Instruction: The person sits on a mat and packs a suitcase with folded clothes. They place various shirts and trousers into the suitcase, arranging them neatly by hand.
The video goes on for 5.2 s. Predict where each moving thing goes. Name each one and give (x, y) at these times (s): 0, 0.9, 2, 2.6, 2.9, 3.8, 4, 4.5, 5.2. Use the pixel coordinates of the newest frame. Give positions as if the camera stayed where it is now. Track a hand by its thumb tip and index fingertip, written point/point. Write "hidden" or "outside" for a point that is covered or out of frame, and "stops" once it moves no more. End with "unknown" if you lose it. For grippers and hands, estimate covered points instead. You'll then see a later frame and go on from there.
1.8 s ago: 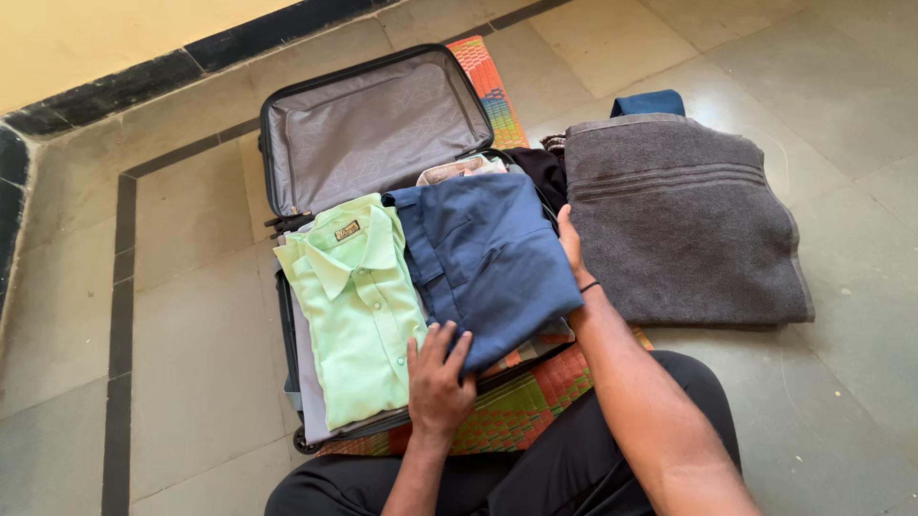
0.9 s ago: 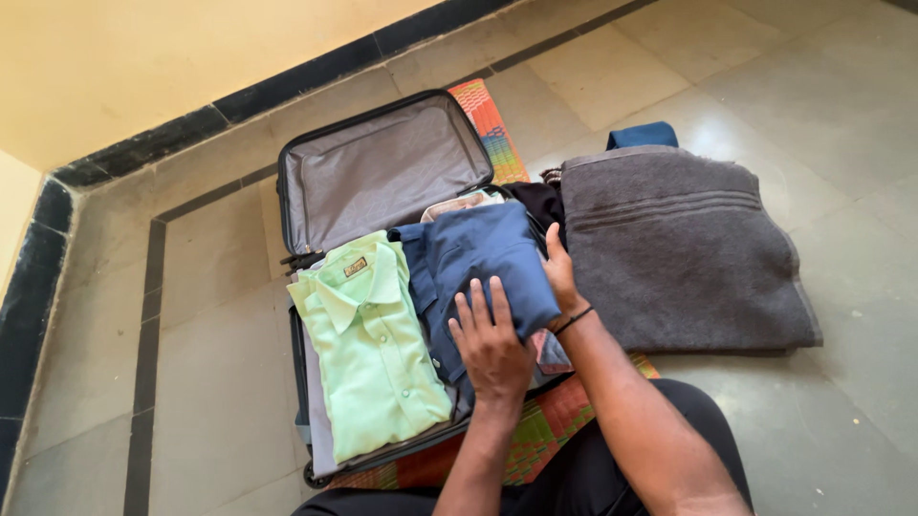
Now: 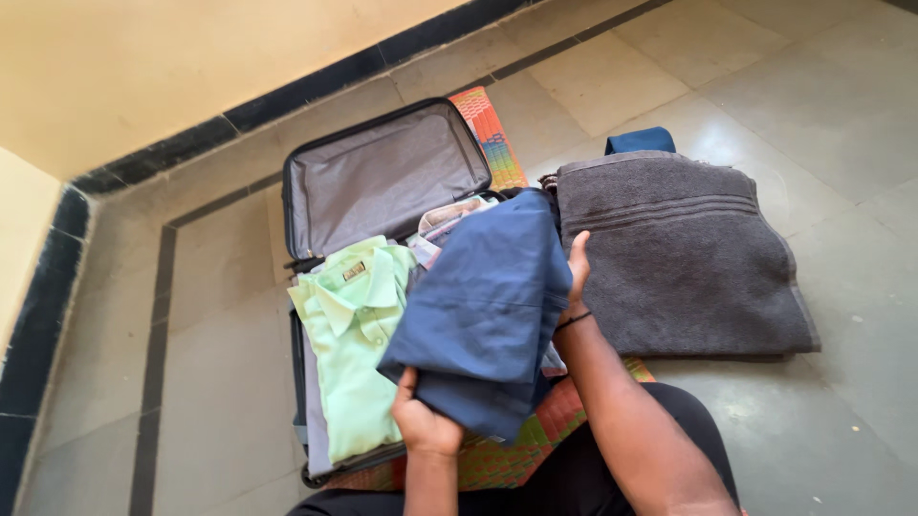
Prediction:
folded blue trousers: (480, 308) (478, 292) (469, 291) (472, 289) (475, 294) (477, 292) (478, 290) (466, 291) (465, 296)
left hand: (410, 367)/(429, 343) (471, 346)/(469, 340) (490, 362)/(507, 361) (443, 381)/(440, 365) (445, 383)/(443, 368) (439, 353)/(414, 339) (444, 347)/(434, 340) (437, 364)/(428, 340) (446, 380)/(407, 344)
right hand: (585, 227)/(514, 220) (543, 189)/(514, 200) (490, 250)/(490, 198) (504, 241)/(523, 245) (517, 266)/(543, 236) (510, 256)/(530, 251) (508, 253)/(517, 245) (494, 235)/(506, 225) (503, 258)/(521, 208)

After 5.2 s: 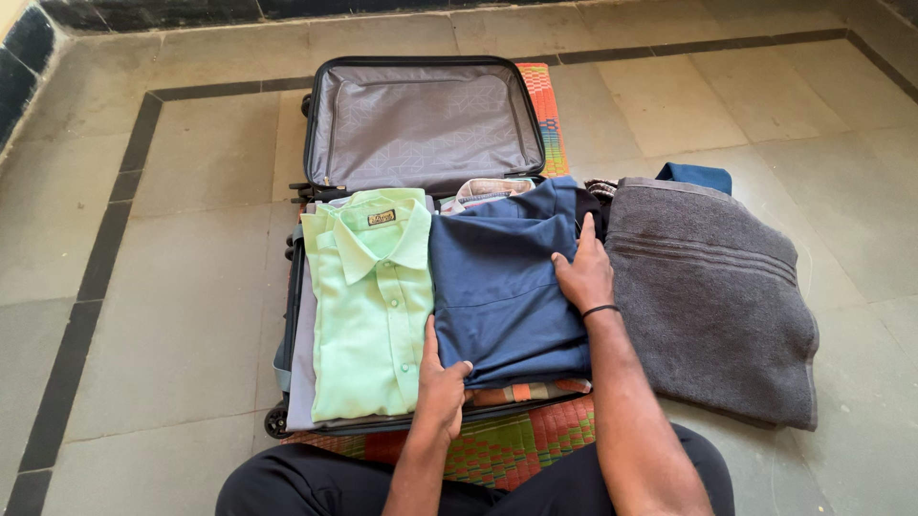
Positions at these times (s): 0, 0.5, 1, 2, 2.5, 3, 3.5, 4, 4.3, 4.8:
folded blue trousers: (508, 284) (516, 286) (522, 284) (514, 285) (513, 292) (513, 257) (506, 219) (370, 298) (377, 316) (371, 331)
left hand: (468, 367)/(430, 316) (478, 362)/(454, 320) (498, 247)/(494, 210) (485, 380)/(478, 344) (457, 381)/(454, 345) (443, 347)/(433, 311) (311, 313)/(367, 288) (284, 307)/(347, 294) (325, 328)/(324, 295) (322, 327)/(286, 298)
right hand: (555, 255)/(592, 209) (477, 281)/(500, 231) (500, 273)/(517, 228) (493, 282)/(509, 238) (480, 351)/(495, 293) (531, 286)/(527, 263) (580, 167)/(531, 136) (470, 352)/(447, 330) (456, 365)/(428, 352) (418, 289)/(424, 272)

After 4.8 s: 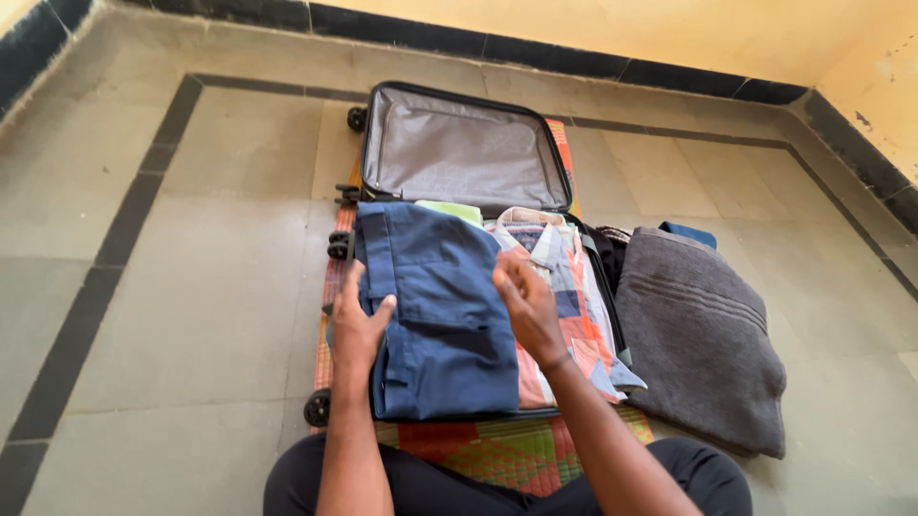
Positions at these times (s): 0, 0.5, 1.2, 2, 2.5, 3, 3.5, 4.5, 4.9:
folded blue trousers: (438, 311) (434, 318) (371, 248) stops
orange plaid shirt: (562, 312) (562, 312) (562, 312) (572, 313) (571, 308) (574, 305) (607, 300) (447, 301) (447, 301)
left hand: (389, 300)/(358, 268) (371, 282)/(379, 289) (444, 327)/(432, 285) (509, 351)/(497, 305) (511, 350)/(498, 304) (512, 348)/(497, 303) (537, 344)/(527, 332) (393, 330)/(376, 287) (400, 314)/(370, 276)
right hand: (499, 276)/(498, 264) (404, 291)/(429, 244) (557, 283)/(556, 273) (580, 334)/(606, 333) (567, 316)/(580, 314) (577, 306)/(567, 304) (621, 291)/(608, 284) (492, 327)/(483, 311) (508, 321)/(504, 308)

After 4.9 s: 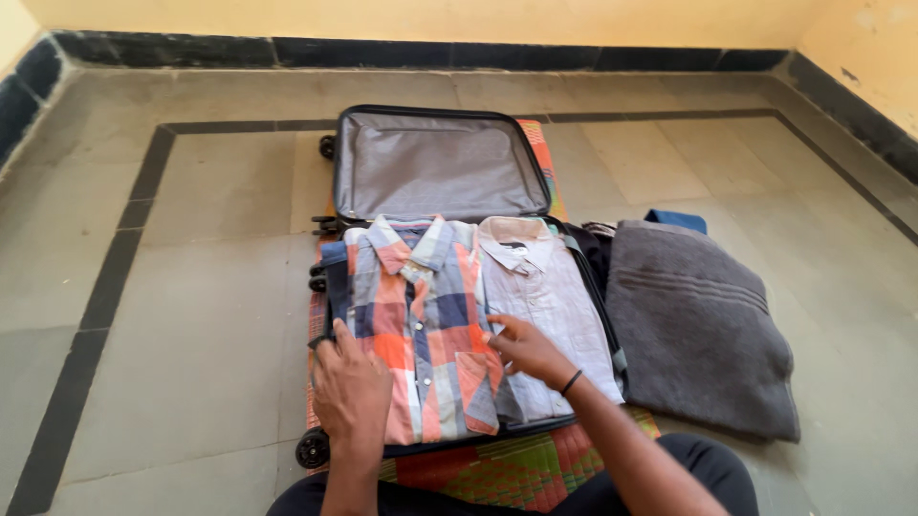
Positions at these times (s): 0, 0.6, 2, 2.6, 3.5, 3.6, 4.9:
folded white shirt: (542, 308) (542, 308) (555, 307) (569, 276) (650, 290) (642, 316) (423, 321)
left hand: (369, 352)/(333, 319) (542, 404)/(520, 361) (554, 399)/(527, 358) (576, 334)/(568, 312) (726, 384)/(728, 342) (749, 429)/(717, 383) (376, 373)/(342, 360)
right hand: (486, 337)/(484, 322) (595, 337)/(612, 323) (594, 347)/(611, 350) (644, 323)/(631, 325) (619, 278)/(583, 273) (629, 289)/(590, 284) (495, 335)/(494, 316)

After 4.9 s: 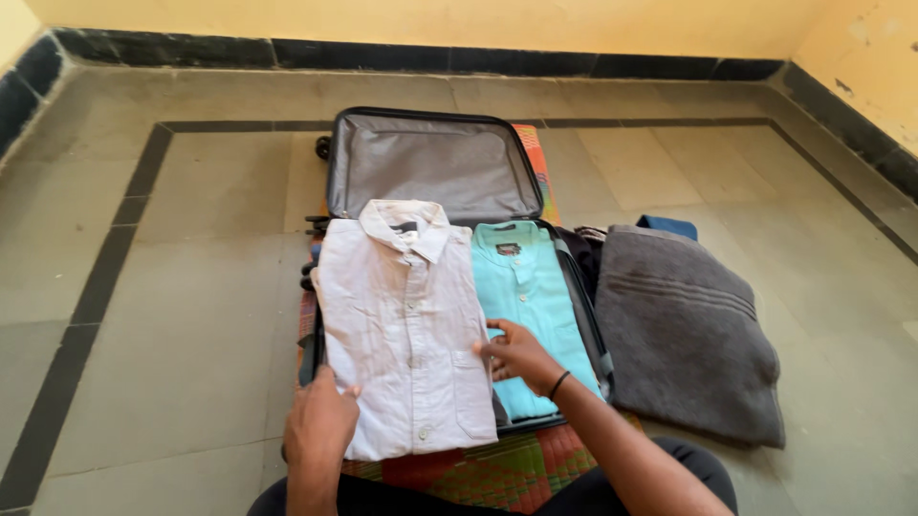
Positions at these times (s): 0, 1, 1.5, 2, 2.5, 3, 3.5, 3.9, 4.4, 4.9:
folded turquoise shirt: (528, 308) (548, 311) (551, 312) (546, 290) (546, 309) (537, 293) (542, 314) (597, 341) (631, 341) (421, 303)
left hand: (358, 386)/(325, 372) (569, 423)/(559, 395) (563, 381)/(562, 355) (545, 334)/(538, 364) (605, 394)/(582, 345) (547, 370)/(551, 322) (595, 378)/(579, 329) (686, 428)/(667, 370) (591, 400)/(560, 363) (348, 369)/(330, 327)
right hand: (482, 348)/(482, 328) (574, 375)/(593, 380) (569, 339)/(586, 356) (597, 322)/(550, 346) (609, 331)/(551, 319) (609, 316)/(549, 305) (582, 333)/(541, 326) (655, 393)/(608, 386) (651, 381)/(598, 373) (509, 221)/(452, 227)

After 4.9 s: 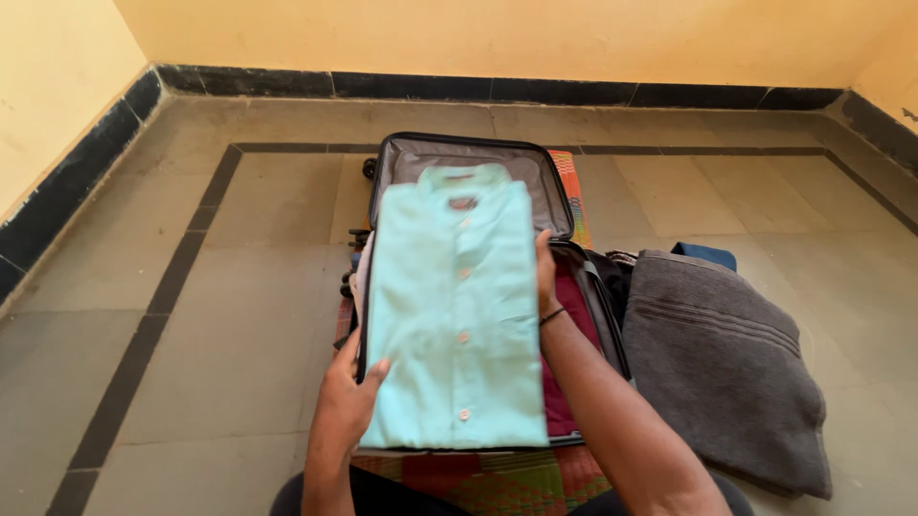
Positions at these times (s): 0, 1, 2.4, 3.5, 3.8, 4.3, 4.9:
folded turquoise shirt: (456, 308) (421, 339) stops
folded maroon shirt: (571, 337) (571, 337) (602, 322) (632, 350) (579, 330) (423, 328) (432, 347)
left hand: (389, 359)/(375, 322) (503, 371)/(483, 339) (613, 419)/(576, 355) (583, 383)/(540, 338) (509, 376)/(493, 332) (367, 385)/(357, 360) (408, 377)/(364, 340)
right hand: (540, 237)/(488, 241) (583, 351)/(603, 326) (582, 324)/(585, 325) (659, 318)/(634, 314) (622, 318)/(590, 313) (503, 288)/(464, 293) (510, 329)/(509, 315)

